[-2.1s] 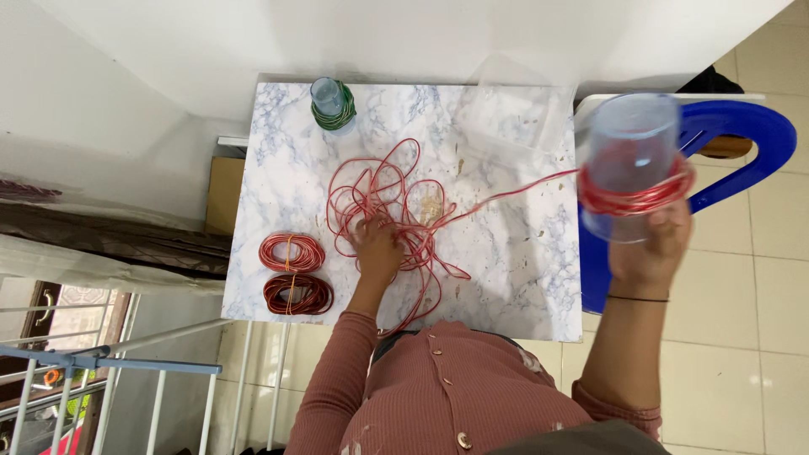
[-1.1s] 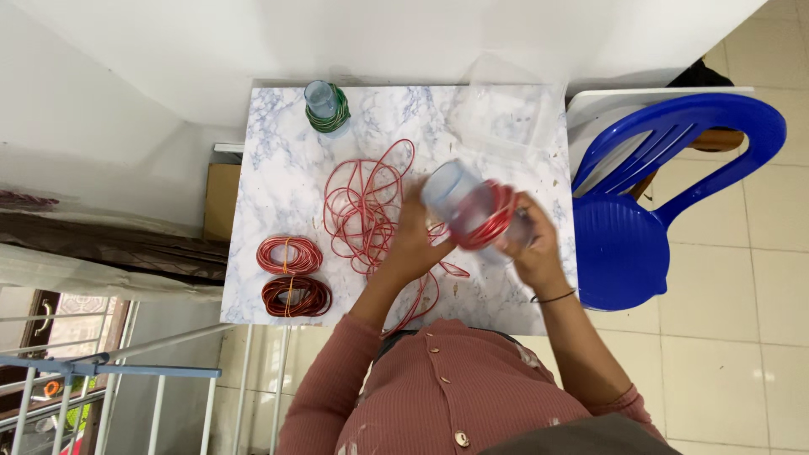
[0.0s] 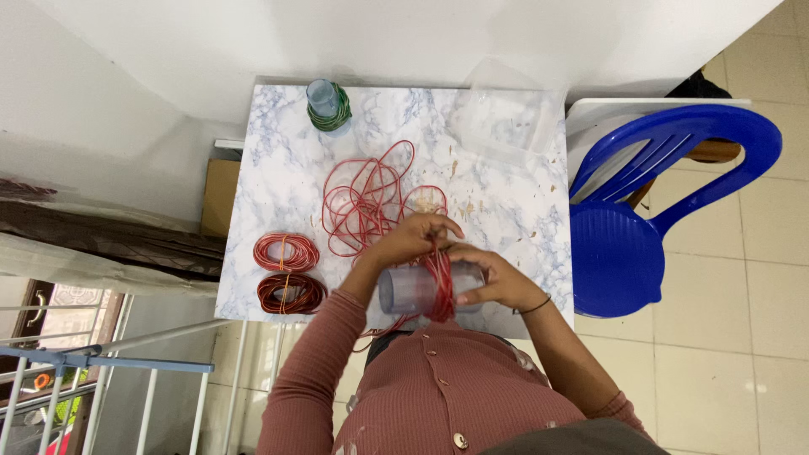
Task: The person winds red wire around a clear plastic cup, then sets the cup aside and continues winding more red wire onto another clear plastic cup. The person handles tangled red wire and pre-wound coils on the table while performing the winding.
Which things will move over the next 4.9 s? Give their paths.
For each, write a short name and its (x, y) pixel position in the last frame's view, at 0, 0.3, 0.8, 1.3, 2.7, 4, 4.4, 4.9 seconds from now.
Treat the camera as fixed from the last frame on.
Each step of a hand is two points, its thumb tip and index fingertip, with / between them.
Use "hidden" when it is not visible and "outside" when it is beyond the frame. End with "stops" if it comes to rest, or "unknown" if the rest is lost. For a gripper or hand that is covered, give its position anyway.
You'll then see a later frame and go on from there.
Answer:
clear bluish plastic cup: (427, 289) (487, 221) (598, 171) (484, 213) (543, 191) (512, 205) (573, 166) (698, 149)
left hand: (447, 246)/(458, 236) (443, 256)/(444, 252) (410, 237)/(409, 238) (412, 241)/(398, 239) (391, 241)/(392, 236) (414, 239)/(406, 244) (415, 254)/(399, 221) (323, 250)/(327, 250)
right hand: (458, 303)/(439, 263) (526, 248)/(500, 210) (605, 201)/(601, 165) (482, 241)/(499, 214) (527, 217)/(564, 197) (538, 245)/(541, 189) (582, 210)/(608, 152) (691, 185)/(728, 150)

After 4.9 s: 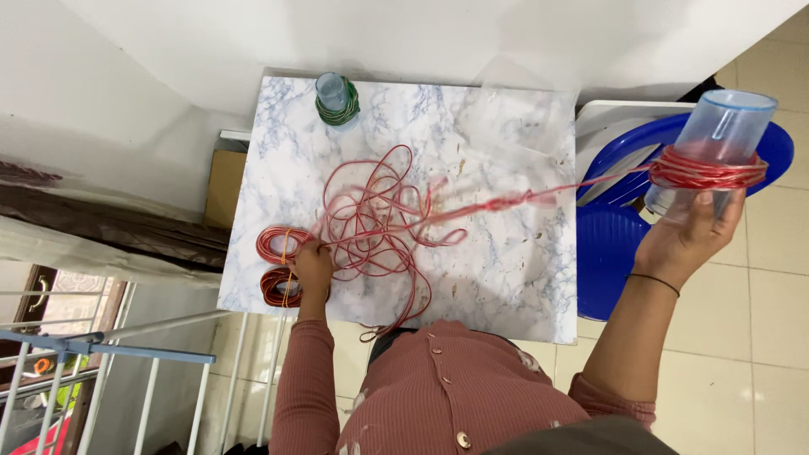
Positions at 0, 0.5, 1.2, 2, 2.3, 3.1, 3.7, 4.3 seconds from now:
clear bluish plastic cup: (710, 158) (603, 183) (641, 185) (506, 207) (506, 204) (484, 233) stops
long loose red wire: (379, 225) (368, 219) (386, 208) (371, 220) (372, 218) (368, 221) stops
left hand: (325, 246)/(328, 246) (453, 205)/(439, 168) (386, 201)/(393, 193) (474, 262)/(462, 221) (468, 241)/(473, 237) (471, 256)/(464, 219) (432, 266)/(433, 226) (395, 264)/(398, 256)
right hand: (702, 194)/(741, 160) (612, 232)/(641, 156) (646, 218)/(643, 186) (514, 248)/(524, 200) (514, 244)/(526, 203) (467, 264)/(514, 216) (469, 263)/(497, 228) (426, 277)/(418, 259)

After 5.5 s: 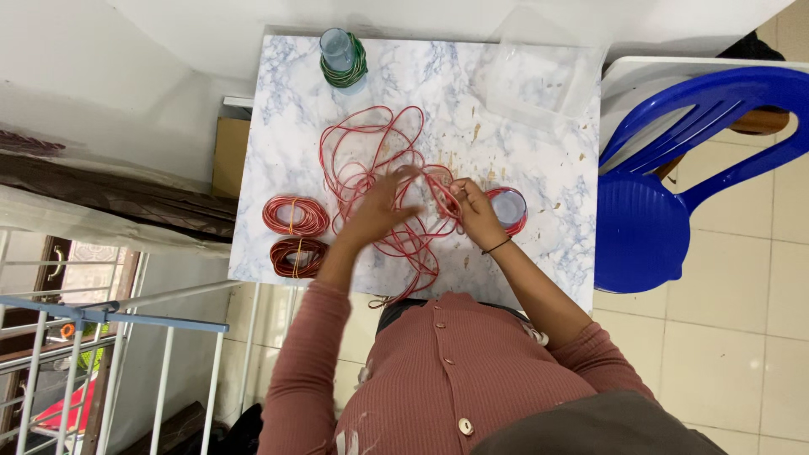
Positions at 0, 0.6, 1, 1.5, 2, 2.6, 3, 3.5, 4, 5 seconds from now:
clear bluish plastic cup: (506, 209) (506, 209) (506, 209) (506, 209) (506, 209) (506, 209) (506, 210) (508, 184) (499, 236) (541, 159)
left hand: (421, 211)/(416, 170) (237, 147)/(244, 146) (421, 226)/(409, 185) (347, 163)/(350, 155) (314, 173)/(320, 160) (469, 205)/(493, 171) (481, 223)/(495, 182) (466, 187)/(476, 171) (496, 222)/(521, 189) (462, 213)/(451, 179)
right hand: (455, 187)/(448, 193) (487, 212)/(481, 215) (472, 219)/(469, 210) (451, 225)/(459, 212) (449, 225)/(444, 213) (499, 255)/(531, 213) (482, 242)/(510, 202) (489, 239)/(512, 185) (506, 292)/(489, 226) (519, 211)/(557, 158)

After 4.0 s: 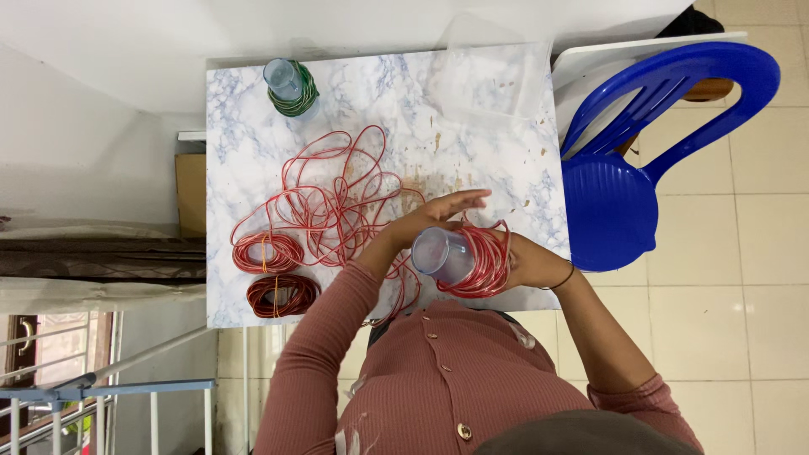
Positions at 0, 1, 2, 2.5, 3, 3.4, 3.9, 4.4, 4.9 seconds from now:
clear bluish plastic cup: (460, 258) (488, 177) (456, 225) (461, 221) (491, 203) (431, 227) (418, 262) (428, 269) (474, 215)
left hand: (466, 231)/(485, 194) (432, 225)/(416, 193) (459, 270)/(469, 215) (430, 260)/(423, 206) (365, 248)/(360, 248) (425, 235)/(428, 231) (420, 223)/(420, 223) (375, 208)/(383, 198) (248, 200)/(246, 193)
right hand: (485, 299)/(460, 235) (485, 218)/(515, 160) (454, 262)/(500, 187) (460, 255)/(480, 194) (488, 218)/(512, 179) (426, 242)/(443, 198) (440, 285)/(423, 225) (458, 271)/(440, 219) (473, 230)/(515, 197)

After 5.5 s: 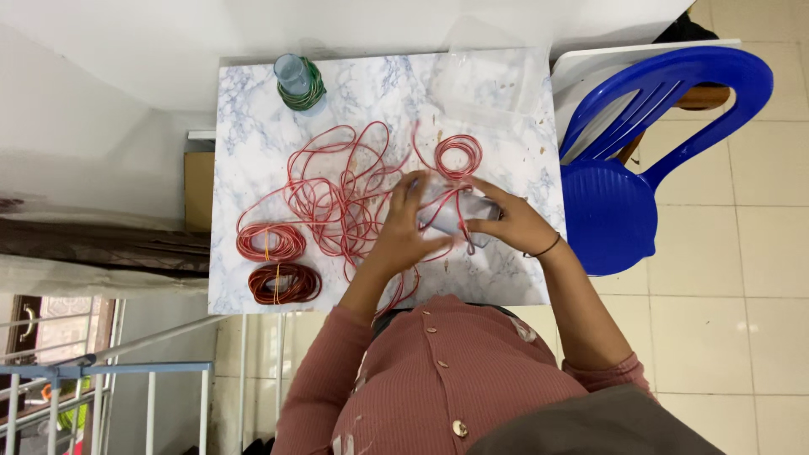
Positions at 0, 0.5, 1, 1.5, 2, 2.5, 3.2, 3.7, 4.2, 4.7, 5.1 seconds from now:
clear bluish plastic cup: (455, 210) (493, 218) (478, 201) (483, 158) (556, 143) (708, 149) (694, 145) (573, 184) (511, 213) (510, 225) (509, 224)
long loose red wire: (344, 202) (368, 205) (361, 196) (356, 206) (360, 208) (359, 211) (358, 209) (361, 208) (355, 211) (353, 208) (352, 199)
left hand: (447, 241)/(425, 177) (339, 173)/(346, 171) (363, 185)/(379, 189) (398, 232)/(404, 224) (374, 224)/(375, 211) (309, 193)/(303, 193) (106, 192)/(105, 191) (351, 226)/(348, 212) (376, 258)/(384, 243) (432, 206)/(431, 202) (445, 193)/(448, 179)
right hand: (470, 229)/(469, 179) (515, 232)/(504, 197) (479, 232)/(452, 205) (487, 185)/(457, 180) (563, 165)/(528, 168) (709, 182)/(647, 154) (687, 194)/(632, 142) (586, 208)/(533, 195) (511, 233)/(506, 233) (500, 249)/(509, 239) (497, 252)/(513, 238)

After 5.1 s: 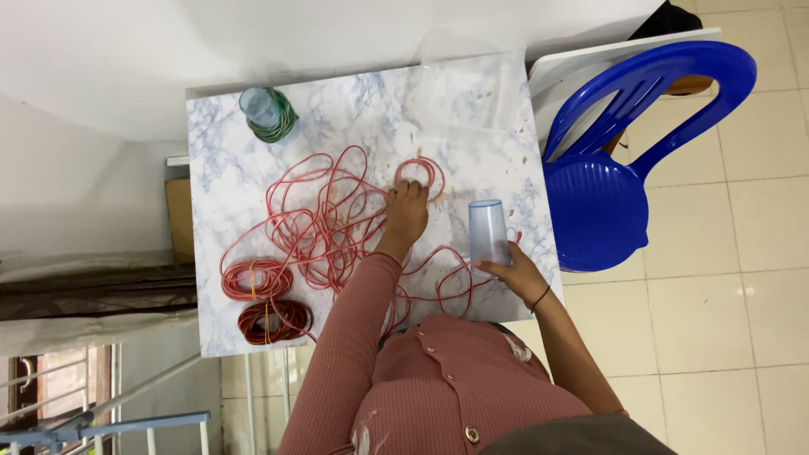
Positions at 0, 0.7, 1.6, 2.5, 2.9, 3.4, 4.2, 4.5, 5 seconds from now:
clear bluish plastic cup: (488, 234) (470, 231) (441, 238) (441, 232) (442, 234) (437, 232) (424, 231) (410, 241) (420, 227)
long loose red wire: (329, 221) (330, 225) (321, 236) (323, 234) (321, 234) (323, 232) (315, 226) stops
left hand: (423, 206)/(425, 192) (409, 196)/(417, 194) (406, 253)/(427, 223) (414, 262)/(408, 230) (396, 262)/(401, 244) (403, 252)/(395, 238) (385, 259)/(392, 244) (379, 256)/(386, 248) (355, 253)/(366, 249)
right hand: (478, 264)/(494, 247) (469, 270)/(489, 218) (434, 272)/(464, 207) (431, 269)/(461, 204) (432, 262)/(459, 208) (434, 254)/(451, 205) (453, 232)/(409, 227) (437, 243)/(405, 232) (434, 237)/(421, 206)

